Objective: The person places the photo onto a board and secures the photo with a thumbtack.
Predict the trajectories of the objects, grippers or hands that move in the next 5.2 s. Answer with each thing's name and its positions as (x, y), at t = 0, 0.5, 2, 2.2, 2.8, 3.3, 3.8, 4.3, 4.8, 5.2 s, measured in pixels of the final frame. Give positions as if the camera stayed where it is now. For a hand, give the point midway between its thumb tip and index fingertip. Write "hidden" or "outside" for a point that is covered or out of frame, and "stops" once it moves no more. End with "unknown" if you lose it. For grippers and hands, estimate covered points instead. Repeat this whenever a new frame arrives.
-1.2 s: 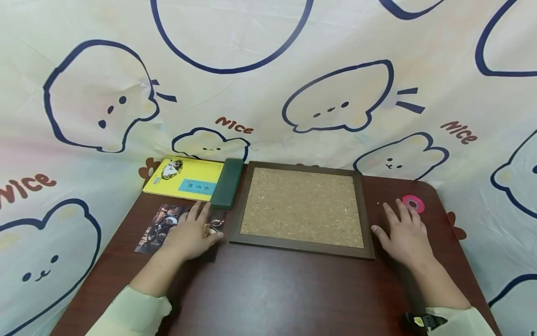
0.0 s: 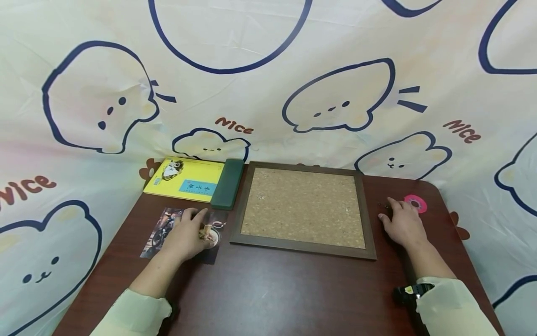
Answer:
ramen bowl photo: (207, 235) (208, 237) (209, 222) (213, 220) (226, 212) (240, 207) (252, 204) (261, 201) (268, 199) (271, 198)
small metal thumbtack: hidden hidden (383, 205) (380, 205) (367, 202) (355, 201) (344, 200) (334, 197) (325, 196) (315, 194)
left hand: (203, 225) (197, 224) (197, 211) (201, 209) (214, 202) (227, 196) (239, 194) (248, 190) (256, 189) (259, 190)
right hand: (380, 207) (380, 205) (379, 206) (376, 204) (363, 201) (352, 200) (339, 199) (330, 196) (320, 194) (310, 193)

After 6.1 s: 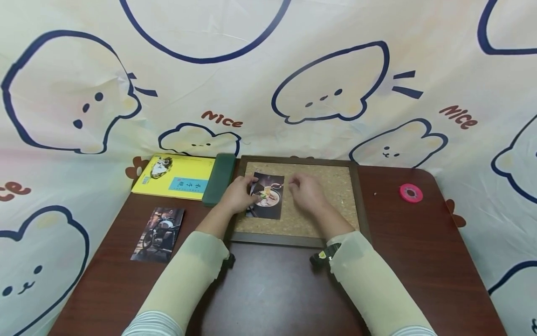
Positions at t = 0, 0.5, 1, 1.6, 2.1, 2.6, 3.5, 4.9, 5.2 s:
small metal thumbtack: (290, 184) (282, 179) (275, 177) (271, 177) stops
right hand: (285, 184) (278, 180) (270, 177) (265, 176) (264, 176) (263, 176) (264, 177) (262, 181) (262, 181)

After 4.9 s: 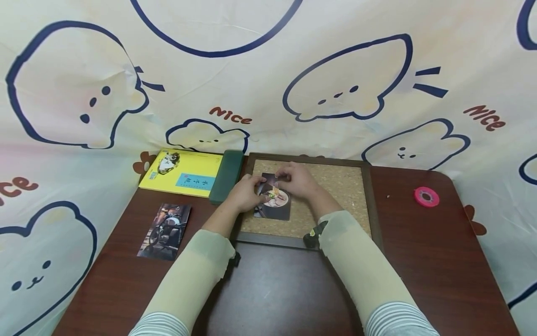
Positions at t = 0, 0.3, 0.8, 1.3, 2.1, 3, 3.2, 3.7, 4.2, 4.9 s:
left hand: (262, 190) (262, 189) (262, 189) (262, 190) (262, 190) (254, 198) (250, 200) (234, 204) (211, 204) (184, 215)
right hand: (270, 180) (270, 180) (270, 180) (270, 180) (279, 179) (306, 194) (315, 197) (335, 203) (359, 202) (378, 202)

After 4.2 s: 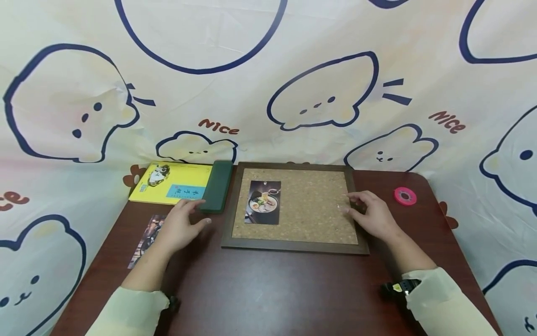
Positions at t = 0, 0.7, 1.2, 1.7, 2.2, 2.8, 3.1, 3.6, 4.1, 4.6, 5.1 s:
motorcycle photo: (148, 238) (148, 238) (148, 238) (160, 241) (160, 241) (164, 240) (165, 237) (167, 232) (177, 224) (191, 217) (204, 214)
small metal thumbtack: hidden hidden hidden hidden hidden (367, 200) (366, 199) (367, 200) (365, 199) (359, 197) (352, 197)
left hand: (202, 211) (176, 223) (165, 228) (160, 234) (154, 232) (152, 232) (153, 228) (156, 221) (166, 213) (179, 208) (194, 204)
right hand: (342, 203) (360, 203) (366, 201) (366, 197) (364, 196) (362, 198) (363, 199) (364, 200) (361, 199) (355, 197) (348, 197)

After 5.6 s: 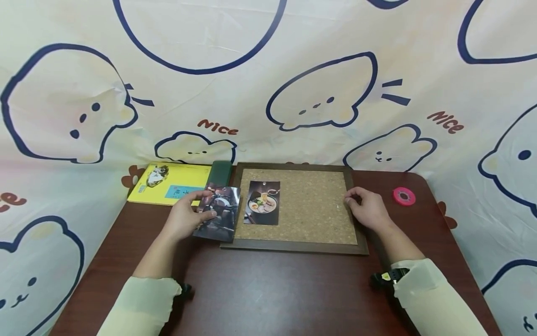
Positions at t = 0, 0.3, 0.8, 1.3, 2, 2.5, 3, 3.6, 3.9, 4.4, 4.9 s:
motorcycle photo: (216, 213) (226, 210) (241, 205) (258, 204) (278, 206) (290, 205) (298, 204) (305, 204) stops
small metal thumbtack: (345, 198) (342, 197) (338, 195) (333, 195) (324, 192) (320, 190) (318, 188) (312, 186) (309, 186) (308, 185) (305, 184)
left hand: (208, 203) (217, 200) (231, 197) (247, 196) (269, 197) (281, 196) (288, 195) (295, 197) stops
right hand: (342, 197) (338, 197) (334, 195) (328, 195) (318, 191) (315, 190) (313, 188) (307, 185) (304, 184) stops

